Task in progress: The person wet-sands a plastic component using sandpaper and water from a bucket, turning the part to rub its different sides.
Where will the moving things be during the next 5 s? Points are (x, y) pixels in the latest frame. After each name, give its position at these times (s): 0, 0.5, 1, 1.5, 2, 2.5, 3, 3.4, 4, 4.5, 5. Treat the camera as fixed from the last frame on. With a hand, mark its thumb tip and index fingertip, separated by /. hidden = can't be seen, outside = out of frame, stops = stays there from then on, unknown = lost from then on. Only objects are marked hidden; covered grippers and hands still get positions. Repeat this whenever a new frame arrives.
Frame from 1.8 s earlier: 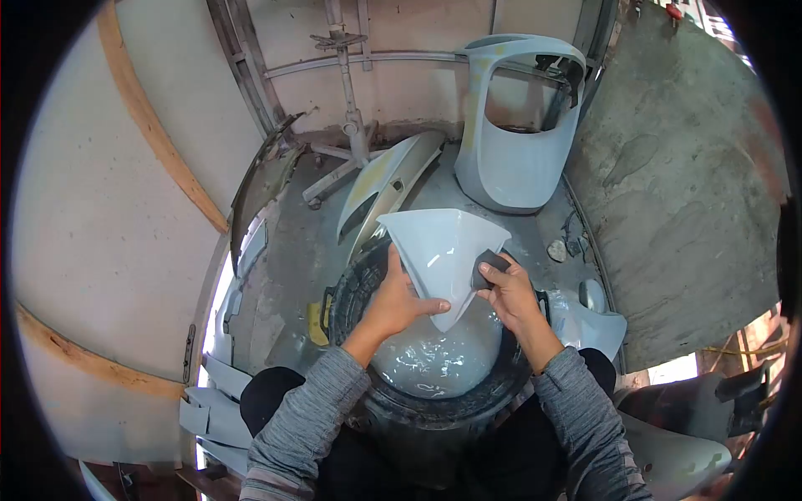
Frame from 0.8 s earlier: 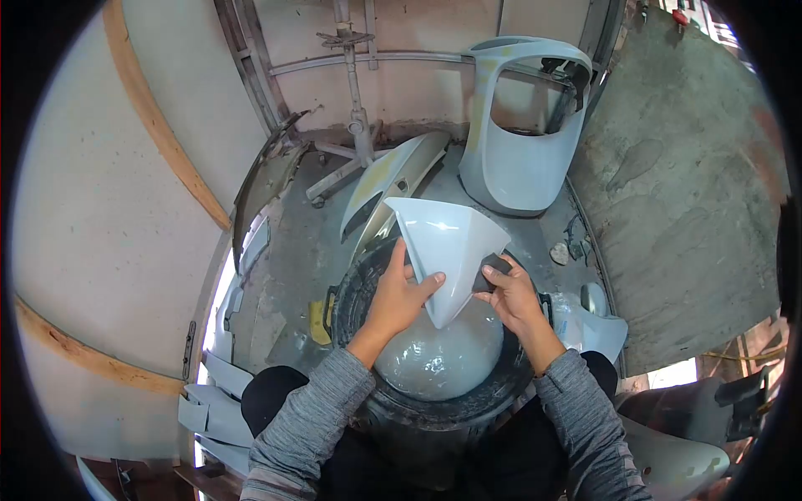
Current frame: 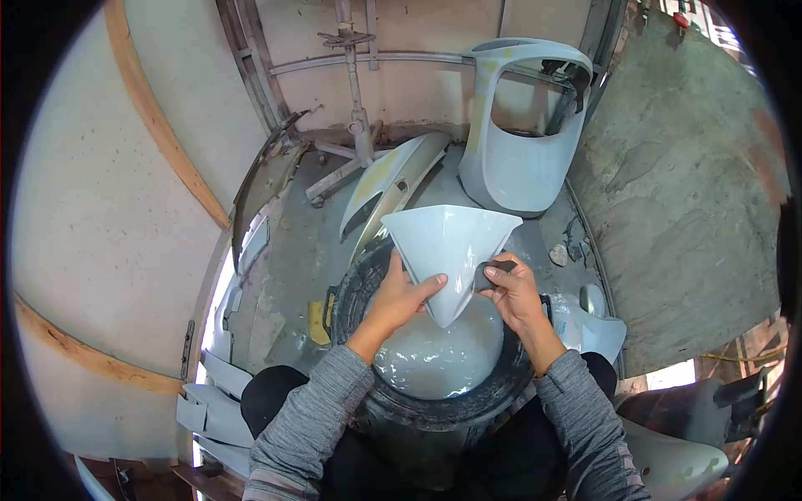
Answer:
triangular pale gray plastic panel: (449, 254) (450, 256) (432, 269) (438, 329) (438, 274) (442, 255) stops
dark gray sandpaper piece: (490, 274) (490, 275) (467, 295) (465, 350) (473, 299) (482, 276) stops
left hand: (445, 276)/(412, 247) (445, 278)/(411, 250) (424, 274)/(405, 265) (425, 334)/(395, 334) (428, 279)/(420, 279) (430, 266)/(419, 256) (430, 266)/(415, 255) (429, 267)/(417, 254) (431, 268)/(421, 257) (431, 269)/(426, 261) (431, 270)/(429, 263)
right hand: (488, 268)/(490, 260) (487, 271)/(490, 261) (466, 288)/(463, 278) (455, 344)/(460, 333) (471, 293)/(465, 289) (487, 271)/(481, 264) stops

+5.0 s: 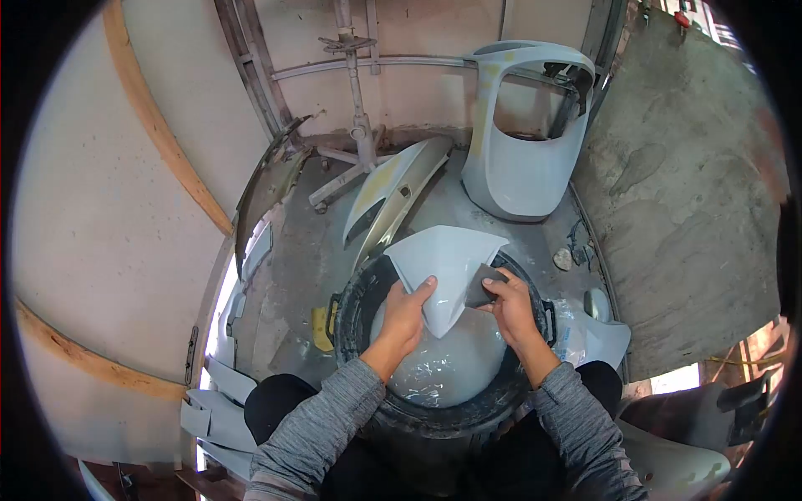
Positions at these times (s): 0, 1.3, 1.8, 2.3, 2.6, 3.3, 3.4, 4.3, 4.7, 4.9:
triangular pale gray plastic panel: (444, 268) (448, 268) (450, 267) (436, 267) (428, 263) (434, 263) (431, 264) (435, 270) (440, 280) (450, 292)
dark gray sandpaper piece: (484, 286) (483, 296) (483, 297) (468, 306) (446, 327) (476, 295) (493, 281) (444, 303) (453, 301) (485, 261)
left hand: (434, 279)/(431, 271) (422, 282)/(431, 276) (421, 281)/(430, 277) (414, 271)/(422, 271) (408, 269)/(416, 270) (415, 270)/(420, 270) (415, 269)/(418, 269) (420, 275)/(420, 276) (423, 280)/(427, 268) (427, 287)/(431, 276)
right hand: (486, 281)/(480, 273) (486, 293)/(482, 292) (485, 295)/(480, 293) (476, 315)/(465, 261) (457, 335)/(437, 286) (482, 303)/(473, 260) (495, 292)/(493, 259) (442, 339)/(415, 322) (451, 331)/(425, 316) (482, 291)/(465, 267)

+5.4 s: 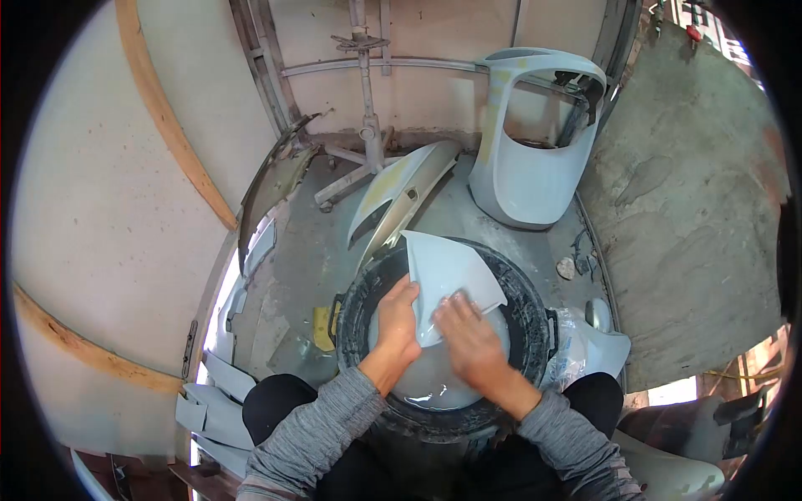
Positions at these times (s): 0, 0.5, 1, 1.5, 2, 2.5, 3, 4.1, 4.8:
triangular pale gray plastic panel: (445, 283) (436, 291) (454, 292) (458, 298) (461, 302) (462, 315) stops
dark gray sandpaper piece: (457, 301) (445, 312) (466, 294) (465, 302) (470, 306) (490, 289) stops
left hand: (417, 285)/(424, 271) (418, 288)/(422, 275) (437, 290)/(447, 284) (439, 292)/(453, 296) (441, 294)/(456, 299) (450, 304)/(459, 306) stops
right hand: (452, 338)/(437, 310) (447, 339)/(433, 315) (457, 329)/(440, 306) (462, 335)/(444, 313) (467, 326)/(451, 304) (480, 320)/(468, 297) (480, 316)/(468, 293) (491, 300)/(478, 281) (490, 305)/(474, 286)

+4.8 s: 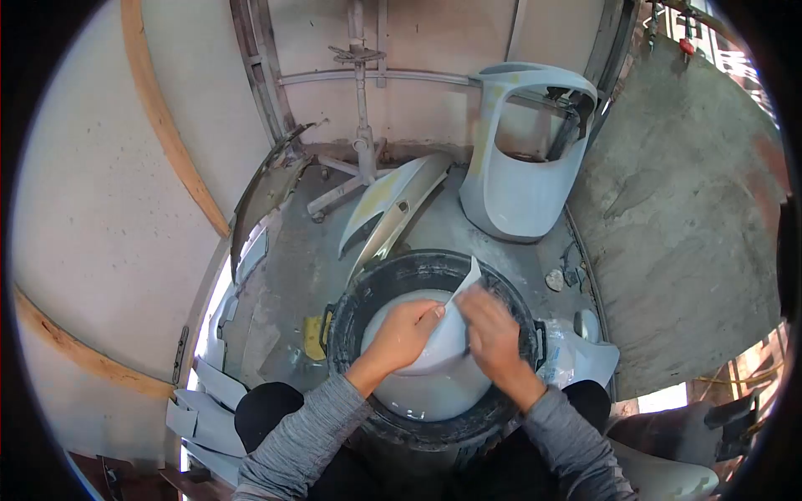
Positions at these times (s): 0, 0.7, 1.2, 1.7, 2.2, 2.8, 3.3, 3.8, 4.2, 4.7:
triangular pale gray plastic panel: (449, 328) (442, 308) (439, 298) (452, 323) (458, 331) (460, 341) (461, 337) (445, 296) (427, 297) (432, 302)
dark gray sandpaper piece: (476, 294) (458, 304) (448, 311) (481, 285) (486, 284) (483, 282) (483, 276) (473, 306) (458, 315) (477, 310)
left hand: (442, 315)/(445, 313) (435, 292)/(444, 301) (422, 289)/(432, 290) (445, 311)/(449, 313) (448, 322)/(453, 320) (452, 327)/(455, 325) (451, 322)/(457, 321) (435, 311)/(437, 297) (430, 301)/(425, 306) (379, 270)/(410, 292)
right hand: (479, 316)/(464, 298) (453, 345)/(439, 326) (447, 349)/(431, 328) (478, 311)/(466, 292) (487, 309)/(475, 288) (487, 311)/(473, 288) (488, 304)/(478, 279) (473, 332)/(460, 310) (445, 342)/(438, 323) (467, 338)/(458, 330)

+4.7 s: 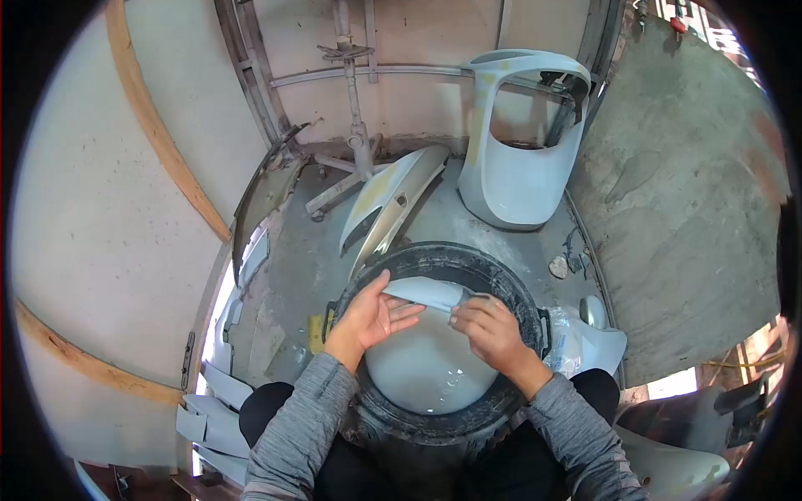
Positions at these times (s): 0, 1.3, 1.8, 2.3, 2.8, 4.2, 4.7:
triangular pale gray plastic panel: (430, 294) (426, 269) (429, 265) (429, 262) (427, 266) (420, 271) (431, 267)
dark gray sandpaper piece: (475, 301) (494, 272) (499, 272) (498, 274) (471, 300) (462, 309) (512, 261)
left hand: (376, 264)/(409, 285) (420, 286)/(422, 279) stops
right hand: (466, 329)/(457, 321) (491, 299)/(487, 277) (498, 292)/(496, 270) (495, 299)/(491, 279) (465, 328)/(456, 308) (455, 340)/(444, 323) (499, 296)/(490, 282)

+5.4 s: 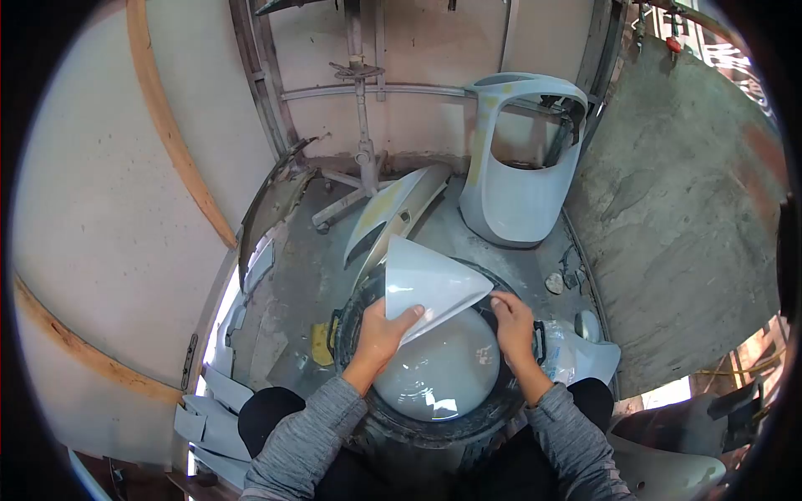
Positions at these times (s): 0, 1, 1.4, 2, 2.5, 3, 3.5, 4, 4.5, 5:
triangular pale gray plastic panel: (426, 286) (434, 356) (431, 358) (427, 333) (429, 329) (432, 340) (432, 349) (431, 349) (422, 332) (429, 285)
dark gray sandpaper piece: (497, 298) (462, 361) (470, 364) (455, 328) (474, 317) (466, 343) (464, 360) (467, 363) (446, 331) (458, 298)
left hand: (420, 308)/(416, 299) (422, 364)/(404, 344) (414, 355)/(403, 345) (406, 314)/(404, 309) (431, 323)/(405, 303) (425, 337)/(409, 327) (414, 350)/(393, 343) (412, 353)/(397, 342) (420, 328)/(414, 324) (418, 279)/(413, 267)
right hand: (495, 302)/(489, 297) (453, 357)/(453, 348) (474, 361)/(472, 354) (460, 328)/(455, 317) (476, 317)/(474, 306) (471, 344)/(468, 331) (466, 356)/(460, 351) (462, 362)/(458, 355) (450, 331)/(447, 321) (460, 294)/(460, 288)

